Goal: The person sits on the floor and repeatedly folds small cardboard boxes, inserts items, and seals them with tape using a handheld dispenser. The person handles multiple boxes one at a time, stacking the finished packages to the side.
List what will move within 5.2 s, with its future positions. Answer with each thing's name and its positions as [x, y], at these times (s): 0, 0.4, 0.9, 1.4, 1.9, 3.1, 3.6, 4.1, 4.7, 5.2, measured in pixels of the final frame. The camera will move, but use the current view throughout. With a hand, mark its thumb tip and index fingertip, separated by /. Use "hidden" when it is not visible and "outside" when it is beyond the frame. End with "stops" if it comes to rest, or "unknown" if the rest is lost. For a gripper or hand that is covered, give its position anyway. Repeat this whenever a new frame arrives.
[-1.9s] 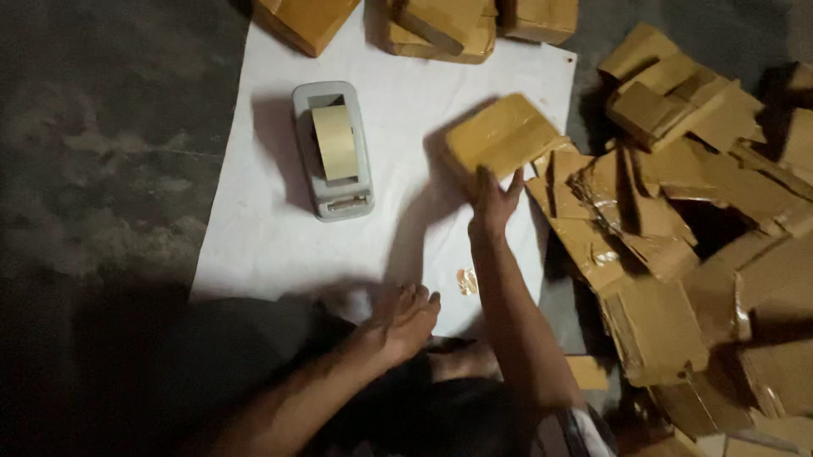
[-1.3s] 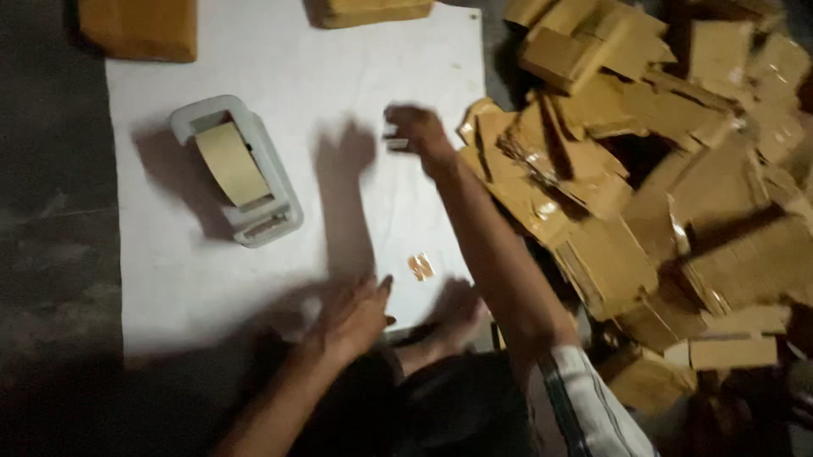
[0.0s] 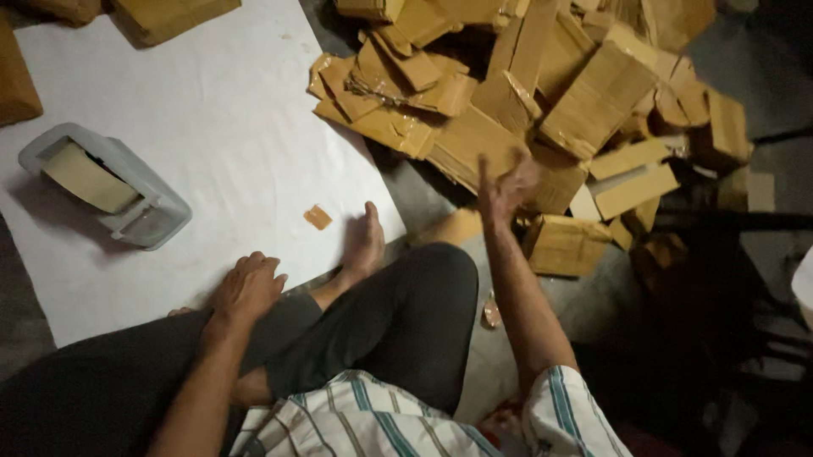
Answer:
small cardboard box with flaps: [600, 94] [600, 94] [337, 133] [252, 188] [237, 214] [244, 200] [242, 206] [259, 216] [260, 236] [264, 235]
left hand: [283, 278]/[273, 268] [274, 280]/[265, 272] [231, 245]/[215, 234] [230, 251]/[210, 241] [235, 258]/[200, 218] [196, 215]/[202, 190] [200, 219]/[203, 204] [220, 201]/[208, 165] [196, 202]/[185, 158] [210, 220]/[210, 192]
right hand: [484, 160]/[529, 152] [540, 113]/[585, 113] [419, 144]/[390, 150] [334, 208]/[335, 171] [279, 228]/[298, 204] [281, 265]/[267, 232] [293, 274]/[285, 270] [276, 323]/[274, 279] [266, 301]/[261, 273] [272, 256]/[264, 230]

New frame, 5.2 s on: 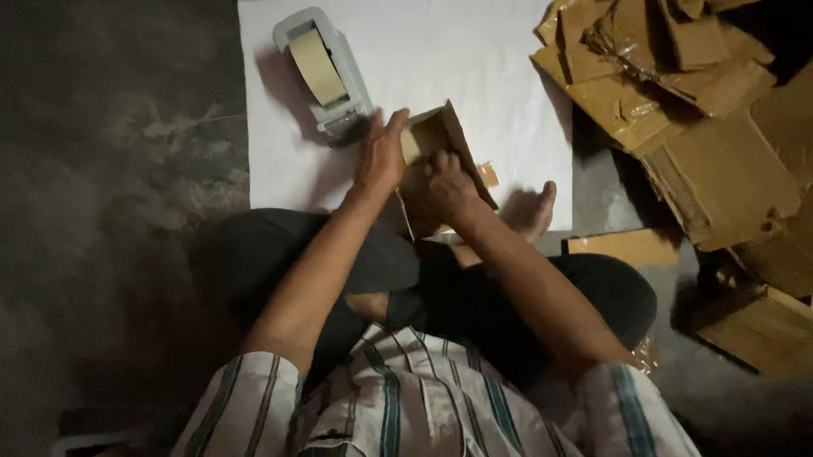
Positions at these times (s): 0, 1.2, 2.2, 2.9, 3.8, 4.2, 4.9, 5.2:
small cardboard box with flaps: [434, 169] [451, 181] [453, 186] [447, 166] [445, 162] [434, 151] [440, 120] [431, 116]
left hand: [396, 138]/[405, 111] [436, 170]/[430, 130] [440, 166]/[461, 132] [450, 187]/[405, 140] [441, 182]/[425, 137] [438, 209]/[423, 140] [410, 170]/[451, 106] [339, 159]/[328, 128]
right hand: [429, 191]/[430, 163] [457, 212]/[461, 196] [487, 204]/[484, 166] [473, 184]/[494, 159] [470, 174]/[475, 169] [470, 169]/[479, 153] [483, 159]/[511, 138] [471, 151]/[479, 142]

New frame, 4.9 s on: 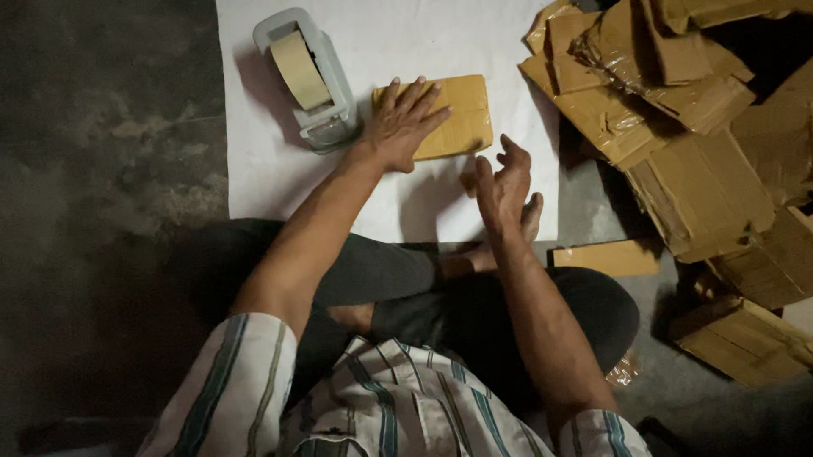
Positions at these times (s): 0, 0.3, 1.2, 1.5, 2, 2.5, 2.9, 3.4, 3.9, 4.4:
small cardboard box with flaps: [434, 118] [425, 114] [425, 114] [425, 114] [425, 114] [425, 114] [425, 114] [401, 103] [416, 110] [444, 105]
left hand: [406, 170]/[449, 105] [334, 159]/[322, 126] [258, 146]/[308, 131] [263, 155]/[314, 135] [260, 151]/[296, 134] [295, 130]/[304, 133] [307, 133]/[311, 147] [342, 134]/[320, 114] [376, 160]/[351, 112] [369, 166]/[352, 130]
right hand: [481, 161]/[508, 139] [469, 153]/[477, 143] [313, 103]/[335, 109] [325, 111]/[338, 105] [312, 129]/[331, 111] [317, 134]/[334, 130] [329, 153]/[350, 141] [414, 109]/[427, 83] [408, 98]/[419, 75] [421, 78]/[444, 75]

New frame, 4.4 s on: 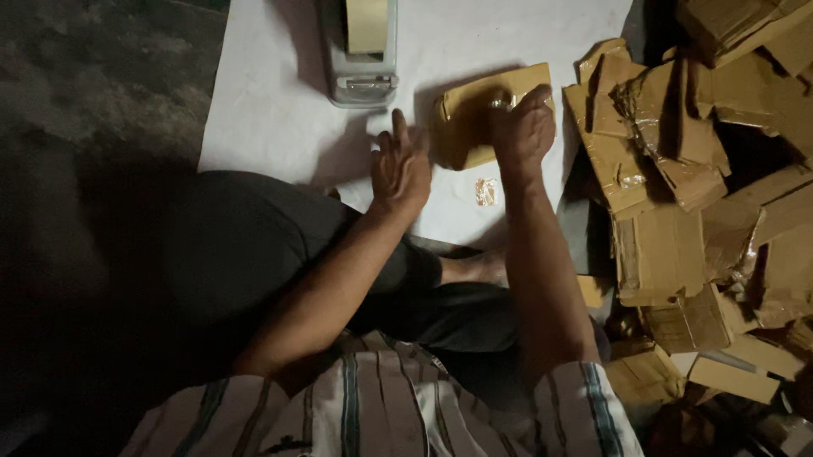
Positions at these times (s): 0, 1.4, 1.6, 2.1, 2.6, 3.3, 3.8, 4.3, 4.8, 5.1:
small cardboard box with flaps: [492, 116] [493, 124] [491, 121] [492, 155] [481, 126] [483, 131] [488, 181] [478, 203] [480, 197] [476, 195]
left hand: [425, 162]/[422, 119] [464, 183]/[479, 91] [463, 182]/[476, 90] [442, 94]/[451, 121] [449, 122]/[436, 125] [460, 104]/[447, 69] [506, 165]/[479, 139] [482, 197]/[456, 178] [482, 207]/[448, 159] [463, 173]/[445, 153]
right hand: [504, 89]/[530, 97] [473, 171]/[506, 121] [508, 145]/[556, 121] [567, 126]/[589, 114] [516, 126]/[549, 109] [523, 112]/[570, 101] [567, 126]/[564, 135] [545, 214]/[560, 195] [526, 230]/[539, 227] [537, 221]/[536, 225]

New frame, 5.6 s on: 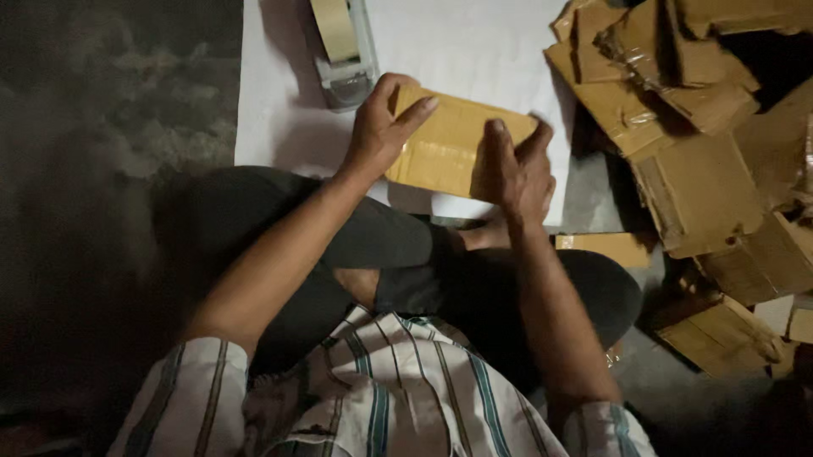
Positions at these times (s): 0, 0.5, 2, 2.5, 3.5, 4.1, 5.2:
small cardboard box with flaps: [457, 145] [429, 141] [411, 84] [406, 101] [417, 105] [427, 94] [429, 84]
left hand: [433, 104]/[415, 89] [445, 163]/[433, 129] [389, 97]/[376, 50] [333, 68]/[384, 85] [400, 87]/[397, 84] [419, 107]/[395, 85] [408, 90]/[402, 82]
right hand: [500, 121]/[527, 122] [494, 107]/[504, 92] [513, 109]/[506, 96] [535, 107]/[490, 90] [500, 103]/[489, 98] [495, 97]/[495, 88] [502, 92]/[501, 93]

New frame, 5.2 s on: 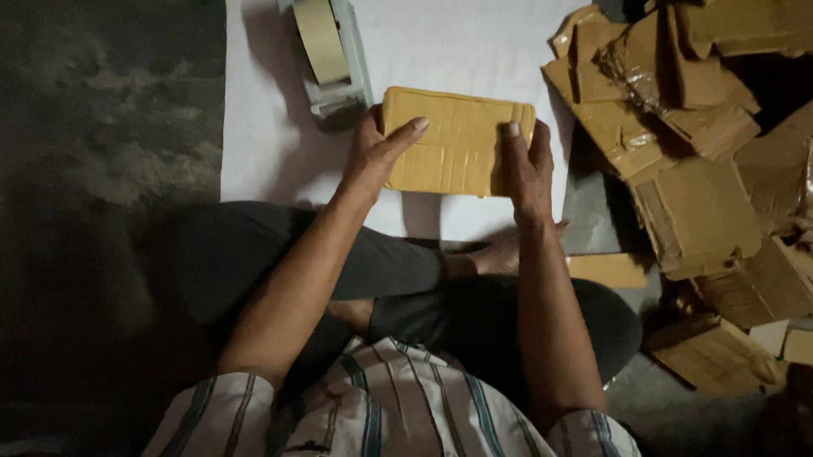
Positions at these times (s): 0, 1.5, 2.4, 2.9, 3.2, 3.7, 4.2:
small cardboard box with flaps: [455, 142] outside outside outside hidden hidden hidden
grey tape dispenser: [328, 53] [328, 53] [306, 41] [370, 65] [356, 56] [410, 73] [410, 73]
left hand: [421, 123]/[413, 112] [442, 242]/[428, 247] [245, 67]/[266, 63] [323, 82]/[335, 86] [315, 86]/[322, 85] [497, 143]/[486, 124] [471, 230]/[461, 213]
right hand: [515, 122]/[513, 120] outside [346, 65]/[335, 50] [395, 103]/[391, 79] [397, 104]/[389, 82] [519, 154]/[525, 148] [629, 169]/[629, 143]

